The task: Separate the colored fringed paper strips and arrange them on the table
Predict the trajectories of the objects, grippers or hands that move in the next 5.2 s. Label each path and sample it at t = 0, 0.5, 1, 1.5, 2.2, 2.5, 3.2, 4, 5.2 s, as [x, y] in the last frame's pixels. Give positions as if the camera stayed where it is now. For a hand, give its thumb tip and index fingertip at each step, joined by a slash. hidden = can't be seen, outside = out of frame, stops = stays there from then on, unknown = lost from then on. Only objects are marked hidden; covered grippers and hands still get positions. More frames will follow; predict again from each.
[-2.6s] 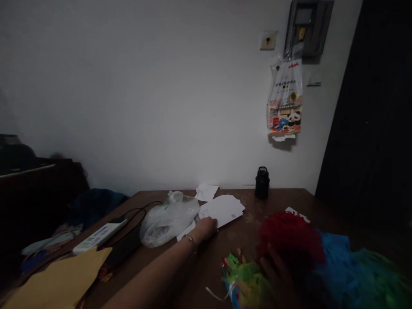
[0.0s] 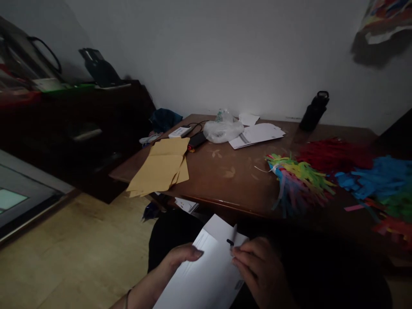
white printed cardboard package: [205, 273] [199, 281] [194, 288] [193, 292] [189, 289] [187, 290] [190, 293] [214, 272] [242, 257]
right hand: [238, 256]/[232, 256] [246, 257]/[243, 264] [237, 273]/[231, 264] [244, 270]/[243, 248] [230, 264]/[225, 262] [231, 266]/[226, 271] [228, 260]/[223, 244] [247, 254]/[245, 254] [251, 248]/[248, 243]

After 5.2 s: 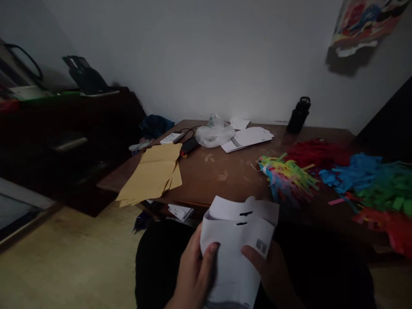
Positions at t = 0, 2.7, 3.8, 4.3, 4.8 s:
white printed cardboard package: [235, 256] [245, 248] [248, 251] [245, 252] [246, 258]
right hand: [243, 247]/[241, 243] [279, 241]/[285, 256] unknown

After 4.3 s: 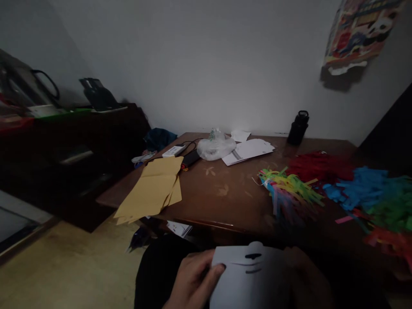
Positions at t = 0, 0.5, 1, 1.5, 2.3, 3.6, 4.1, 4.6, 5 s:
white printed cardboard package: [248, 282] [248, 290] [250, 291] [248, 300] [247, 298] [242, 279] [178, 250] [53, 289] [139, 259]
yellow sticker backing sheets: [152, 189] [152, 189] [152, 189] [152, 189] [152, 189] [152, 189] [152, 189] [148, 194] [151, 200]
left hand: [222, 264]/[226, 265] [218, 265]/[234, 263] [229, 264]/[230, 271] [235, 254]/[241, 253] [240, 255]/[244, 247] [225, 242]/[231, 254] [142, 238]/[153, 245] [91, 226]/[80, 246] [153, 227]/[156, 253]
right hand: [284, 263]/[283, 274] [278, 258]/[275, 257] [284, 269]/[272, 269] [259, 261]/[248, 240] [261, 254]/[252, 244] [267, 247]/[277, 270] unknown

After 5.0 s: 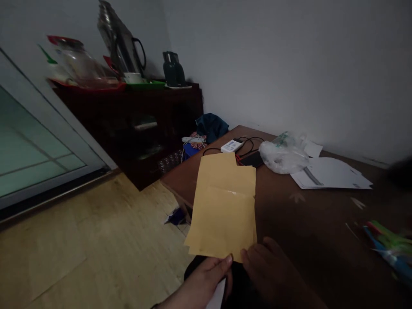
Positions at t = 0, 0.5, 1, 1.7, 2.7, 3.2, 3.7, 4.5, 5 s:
white printed cardboard package: [217, 296] [221, 291] [223, 294] [225, 291] outside outside outside outside outside
yellow sticker backing sheets: [224, 208] [224, 209] [223, 208] [225, 208] [236, 214] [247, 218] stops
left hand: [233, 254]/[231, 289] [238, 249]/[232, 284] [238, 254]/[232, 286] [240, 250]/[236, 287] [253, 286]/outside outside outside outside unknown
right hand: [252, 263]/[243, 267] [254, 259]/[246, 245] [249, 251]/[243, 252] [250, 249]/[247, 256] outside unknown

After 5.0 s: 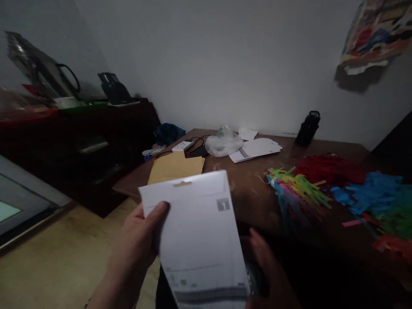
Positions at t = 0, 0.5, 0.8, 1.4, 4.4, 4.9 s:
white printed cardboard package: [227, 226] [235, 194] [228, 197] [230, 193] hidden hidden
multicolored fringed paper bundle: [296, 192] [296, 192] [293, 188] [270, 212] hidden hidden
right hand: [236, 286]/[250, 232] [267, 226]/[262, 207] [265, 200]/[266, 179] [291, 222]/[280, 205] unknown

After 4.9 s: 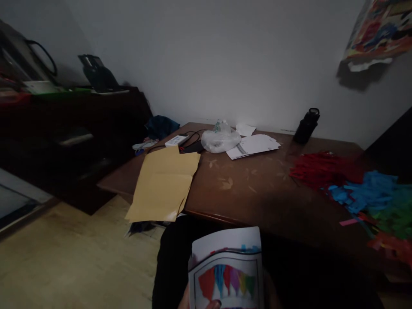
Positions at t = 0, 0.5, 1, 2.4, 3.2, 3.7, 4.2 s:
white printed cardboard package: hidden [226, 278] [234, 279] [228, 282] [225, 281] [217, 287] [191, 300]

